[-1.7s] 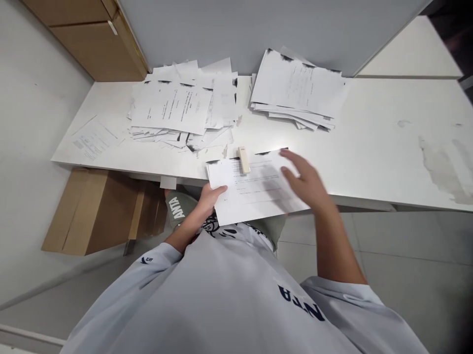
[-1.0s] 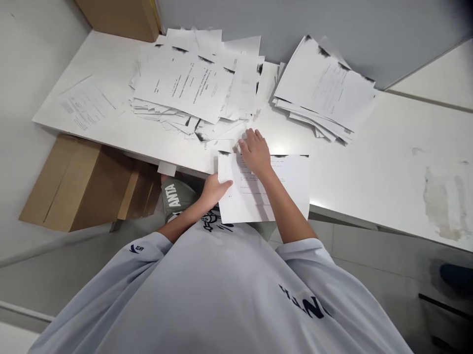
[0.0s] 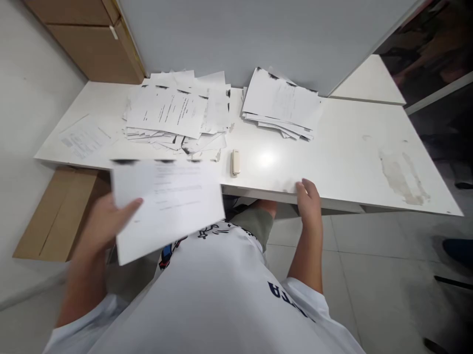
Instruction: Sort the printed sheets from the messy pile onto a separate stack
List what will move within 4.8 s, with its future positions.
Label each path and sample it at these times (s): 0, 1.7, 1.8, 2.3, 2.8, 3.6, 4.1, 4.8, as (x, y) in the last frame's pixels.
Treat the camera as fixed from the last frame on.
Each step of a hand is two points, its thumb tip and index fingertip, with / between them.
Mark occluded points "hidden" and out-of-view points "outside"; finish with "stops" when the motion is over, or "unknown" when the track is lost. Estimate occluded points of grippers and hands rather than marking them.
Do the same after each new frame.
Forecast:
printed sheets with black edge marks: (169, 206) (278, 101) stops
large printed title sheet: (167, 111) (169, 114) (180, 118) (211, 154) (284, 155) (301, 182) (281, 139) (295, 156)
printed form with dark stripe: hidden hidden hidden (142, 103) (145, 107) (278, 151) (280, 169) (282, 183)
left hand: (143, 201)/(138, 194) (186, 141)/(190, 133) (193, 146)/(199, 138) (214, 206)/(223, 188) (160, 131)/(154, 119) (270, 177)/(273, 178) (258, 182)/(271, 182) (234, 165)/(235, 159)
right hand: (297, 182)/(299, 178) (232, 209)/(230, 211) (223, 204)/(220, 205) (231, 170)/(233, 168) (290, 183)/(299, 177) (296, 195)/(294, 187) (279, 191)/(287, 183) (272, 203)/(276, 198)

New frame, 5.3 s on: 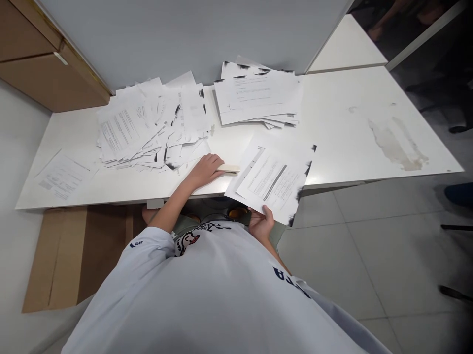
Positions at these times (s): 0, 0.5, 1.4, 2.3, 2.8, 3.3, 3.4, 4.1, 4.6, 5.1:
cream stapler: (226, 168) (224, 168) (229, 165) (232, 168) (224, 173) (221, 175) (213, 182) stops
large printed title sheet: (279, 157) (272, 153) (251, 141) (267, 130) (272, 75) (256, 88) stops
printed form with dark stripe: (271, 183) (265, 180) (250, 171) (272, 149) (270, 90) (252, 100) stops
small sheets with dense text: (120, 131) (120, 131) (120, 131) (120, 131) (120, 131) (120, 131) (120, 131) (122, 138) (126, 143) (156, 159)
left hand: (224, 172)/(223, 167) (223, 171)/(222, 166) (222, 169)/(226, 162) (229, 180)/(237, 165) (227, 177)/(233, 167) (227, 175)/(231, 171) (212, 167)/(218, 163) (146, 147)/(146, 144) (153, 155)/(150, 151) (169, 179)/(170, 177)
right hand: (264, 205)/(267, 195) (261, 205)/(263, 198) (252, 194)/(255, 183) (278, 179)/(279, 170) (257, 110)/(259, 106) (213, 100)/(210, 106) (220, 120)/(219, 118) (307, 185)/(306, 181) (282, 182)/(276, 177) (235, 196)/(230, 188)

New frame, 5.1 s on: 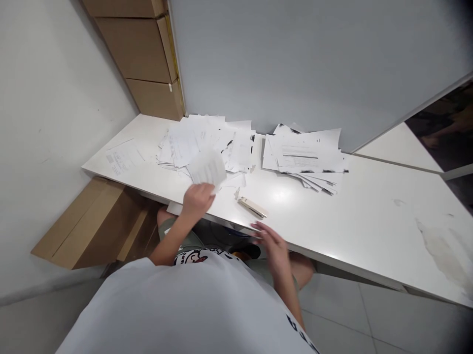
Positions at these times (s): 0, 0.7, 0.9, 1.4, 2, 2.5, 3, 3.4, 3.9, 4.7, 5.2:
cream stapler: (252, 207) (252, 207) (252, 207) (252, 207) (261, 207) (269, 207) (268, 208) (266, 209) (256, 205) (236, 197) (236, 197)
small sheets with dense text: (207, 170) (223, 190) (217, 188) (220, 199) (218, 202) (296, 254) (289, 228) (293, 234) (295, 226) (306, 158) (306, 158)
left hand: (210, 190)/(210, 189) (206, 192)/(198, 171) (196, 179)/(193, 169) (180, 183)/(191, 182) (179, 192)/(181, 192) (262, 221)/(269, 210) (264, 219)/(271, 206) (260, 213)/(271, 209) (258, 214)/(266, 212) (235, 192)/(246, 185) (198, 155)/(200, 155)
right hand: (263, 231)/(258, 222) (245, 202)/(238, 201) (245, 195)/(240, 187) (235, 200)/(238, 193) (245, 210)/(243, 211) (321, 251)/(318, 249) (310, 227)/(307, 225) (312, 230)/(308, 227) (320, 224)/(320, 224) (322, 189)/(341, 192) unknown

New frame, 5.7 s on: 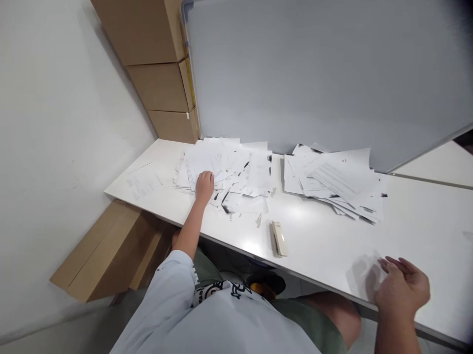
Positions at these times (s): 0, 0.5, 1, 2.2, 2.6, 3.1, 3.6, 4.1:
cream stapler: (279, 238) (279, 238) (279, 238) (279, 238) (279, 238) (289, 249) (255, 227) (250, 219)
small faintly printed sheet: (204, 164) (211, 179) (219, 198) (278, 232) hidden hidden hidden hidden
small sheet with lines of text: hidden hidden (202, 170) (236, 178) (304, 241) (327, 263) (318, 259) (306, 256)
left hand: (212, 175)/(214, 175) (211, 198)/(213, 198) (230, 221)/(230, 222) (226, 204)/(233, 199) (276, 266)/(285, 255) (273, 236)/(276, 237) (240, 236)/(247, 237) (232, 228)/(235, 230)
right hand: (383, 261)/(399, 262) (241, 253)/(235, 244) (247, 235)/(243, 231) (298, 254)/(299, 240) (322, 270)/(330, 257) (353, 296)/(368, 288) (338, 287)/(355, 275) (329, 286)/(328, 268)

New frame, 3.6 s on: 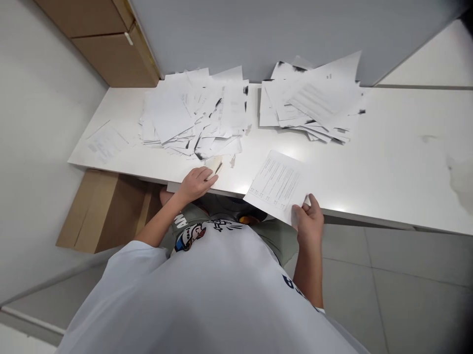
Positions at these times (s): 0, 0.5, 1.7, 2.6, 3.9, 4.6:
cream stapler: (214, 168) (214, 163) (226, 158) stops
small sheet with lines of text: (279, 187) (267, 185) (257, 187) (265, 186) (263, 181) (262, 181)
left hand: (209, 182)/(216, 181) (201, 176)/(205, 178) (223, 184)/(228, 182) (238, 190)/(241, 195) (240, 158)/(247, 154) (238, 160)/(245, 157)
right hand: (292, 204)/(309, 193) (284, 205)/(287, 192) (274, 205)/(275, 201) (302, 184)/(300, 181) (291, 181)/(290, 175) (290, 179)/(289, 172)

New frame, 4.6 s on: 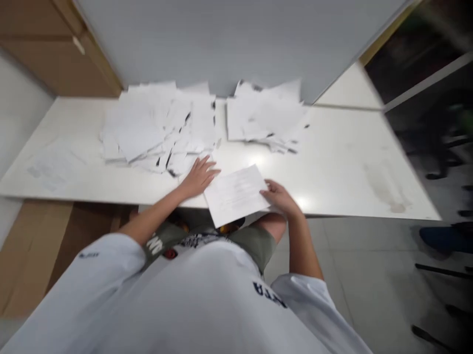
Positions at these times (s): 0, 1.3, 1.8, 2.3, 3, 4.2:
small sheet with lines of text: (236, 195) (266, 122) stops
small white printed form: (138, 126) (138, 126) (131, 125) (130, 127) (156, 140) (174, 177)
left hand: (212, 175)/(219, 170) (165, 144)/(151, 130) (153, 147)/(149, 139) (143, 145)/(149, 145) (166, 170)/(167, 169) unknown
right hand: (260, 189)/(259, 182) (296, 165)/(297, 160) unknown

